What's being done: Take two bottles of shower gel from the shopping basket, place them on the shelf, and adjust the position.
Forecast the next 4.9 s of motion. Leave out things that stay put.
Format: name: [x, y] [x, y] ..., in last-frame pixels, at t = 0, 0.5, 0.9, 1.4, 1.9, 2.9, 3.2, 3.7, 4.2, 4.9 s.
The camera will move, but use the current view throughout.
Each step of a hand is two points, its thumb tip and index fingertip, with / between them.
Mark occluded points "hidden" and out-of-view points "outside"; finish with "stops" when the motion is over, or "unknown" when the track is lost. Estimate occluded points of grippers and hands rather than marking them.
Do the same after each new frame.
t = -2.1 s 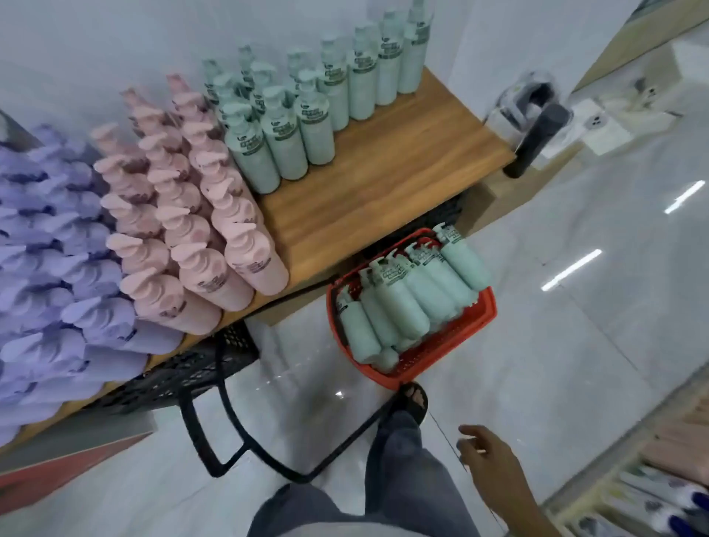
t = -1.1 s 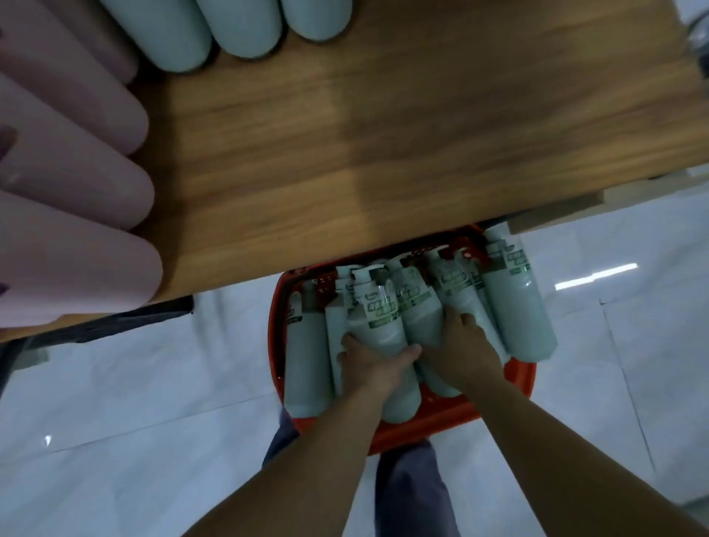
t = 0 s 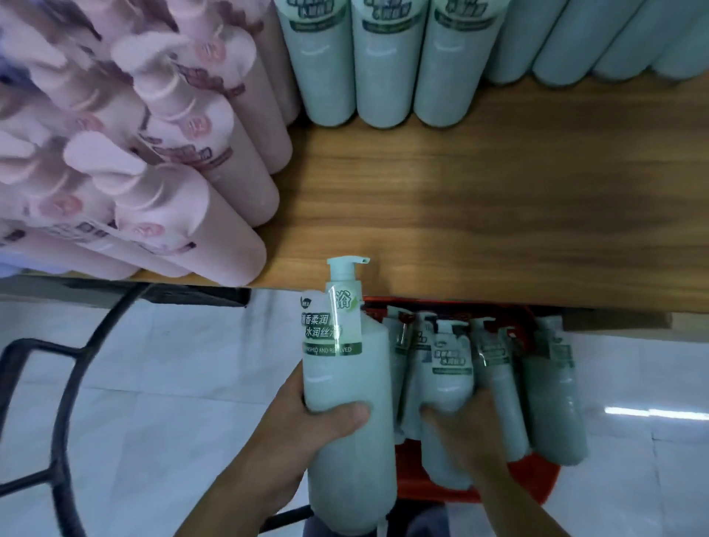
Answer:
mint green pump bottle: [348, 410] [404, 230] [541, 108] [552, 105] [530, 95] outside [595, 4] [560, 32] [524, 54] [496, 76]
mint green pump bottle: [449, 404] [591, 341] [678, 156] [660, 117] [628, 95] outside [678, 1] [632, 34] [608, 44] [595, 55]
left hand: [365, 423]/[360, 370] [460, 251]/[401, 179] [595, 143]/[534, 57] [600, 141]/[544, 71] [564, 141]/[516, 96] outside outside outside outside outside
right hand: [421, 415]/[457, 395] [511, 354]/[607, 305] [605, 196]/[684, 137] [606, 170]/[681, 91] [569, 159]/[635, 90] outside outside outside outside outside

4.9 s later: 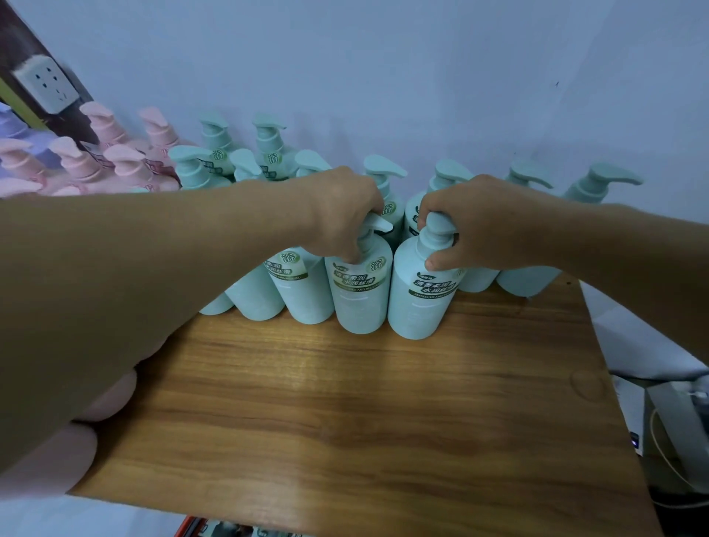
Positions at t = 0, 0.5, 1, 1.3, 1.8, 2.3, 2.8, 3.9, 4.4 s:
mint green pump bottle: [425, 286] [425, 283] [415, 302] stops
mint green pump bottle: outside outside outside outside outside outside outside [505, 365] [494, 298]
mint green pump bottle: outside outside outside outside outside outside outside [620, 372] [591, 300]
right hand: [420, 263]/[422, 232] [418, 254]/[440, 228] outside outside outside outside outside [576, 429]/[598, 347] [546, 337]/[585, 286]

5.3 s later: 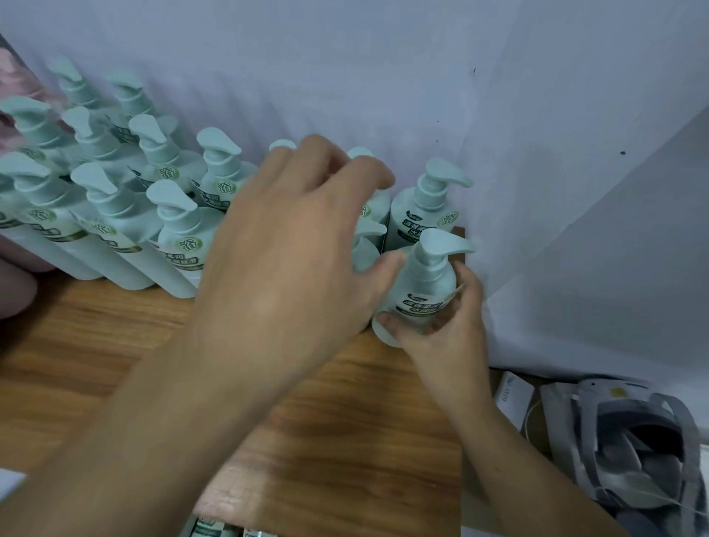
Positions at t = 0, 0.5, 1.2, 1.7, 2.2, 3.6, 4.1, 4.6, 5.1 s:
mint green pump bottle: [366, 252] [341, 280] [346, 281] [347, 282] [347, 283] [369, 287] stops
mint green pump bottle: [419, 291] [415, 286] [419, 288] [416, 289] [415, 287] [396, 309] stops
left hand: [402, 246]/[387, 179] [337, 222]/[354, 217] [345, 254]/[348, 229] [346, 255]/[343, 232] [347, 259]/[348, 233] outside outside/[91, 514] outside/[82, 529] outside
right hand: [374, 317]/[444, 256] [380, 312]/[436, 251] [379, 315]/[442, 249] [384, 323]/[434, 262] [380, 320]/[432, 263] outside outside outside outside

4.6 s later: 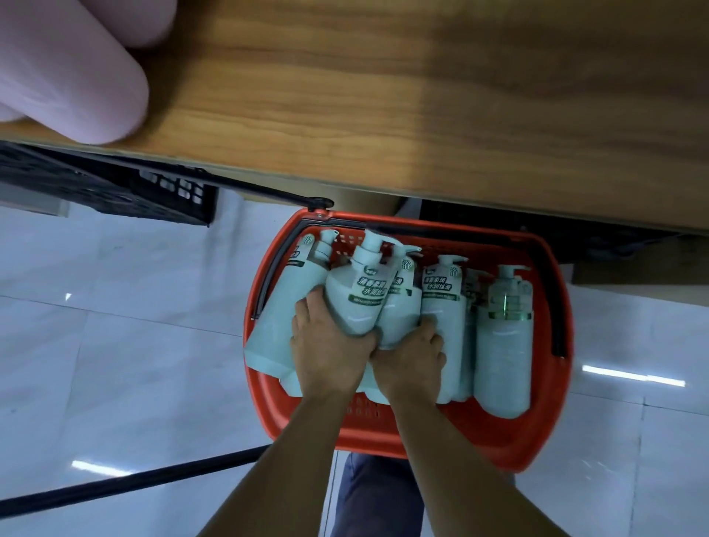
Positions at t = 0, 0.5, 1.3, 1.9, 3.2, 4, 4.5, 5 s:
mint green pump bottle: [357, 297] [304, 350] [244, 192] outside hidden outside outside outside
mint green pump bottle: [399, 313] [391, 319] [433, 354] outside outside outside outside outside
left hand: [379, 331]/[330, 288] [303, 353]/[286, 315] [274, 193]/[247, 147] outside unknown
right hand: [370, 333]/[431, 316] [354, 332]/[432, 311] [413, 459]/[422, 320] [450, 5]/outside outside outside outside outside

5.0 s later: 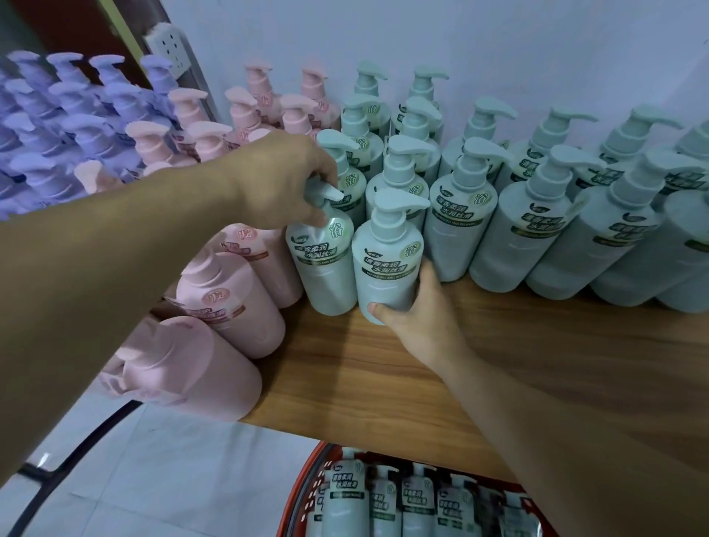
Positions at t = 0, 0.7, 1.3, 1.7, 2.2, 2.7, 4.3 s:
mint green pump bottle: [346, 498] [346, 498] [346, 498] [346, 498] [346, 498] [345, 532] [449, 320]
mint green pump bottle: [418, 505] [418, 505] [418, 505] [418, 505] [418, 505] outside [630, 380]
left hand: [329, 218]/[333, 182] [327, 211]/[335, 178] [327, 216]/[331, 183] [316, 199]/[330, 153] outside/[344, 519] outside/[324, 517] [525, 386]/[440, 316]
right hand: [367, 307]/[402, 253] [356, 288]/[402, 231] [356, 290]/[402, 233] [365, 319]/[431, 239] outside outside/[399, 533] [557, 414]/[598, 340]

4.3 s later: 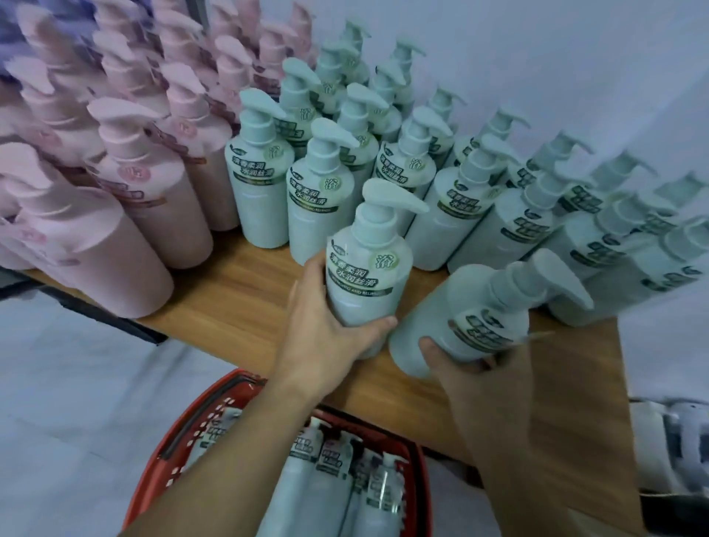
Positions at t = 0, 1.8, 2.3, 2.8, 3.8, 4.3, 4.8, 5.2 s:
mint green pump bottle: [452, 210] [452, 210] [452, 210] [452, 210] [452, 210] [452, 210] [458, 188] [459, 184]
mint green pump bottle: [368, 277] [353, 251] hidden hidden [379, 227] [380, 227] stops
mint green pump bottle: [471, 319] hidden hidden hidden [439, 250] stops

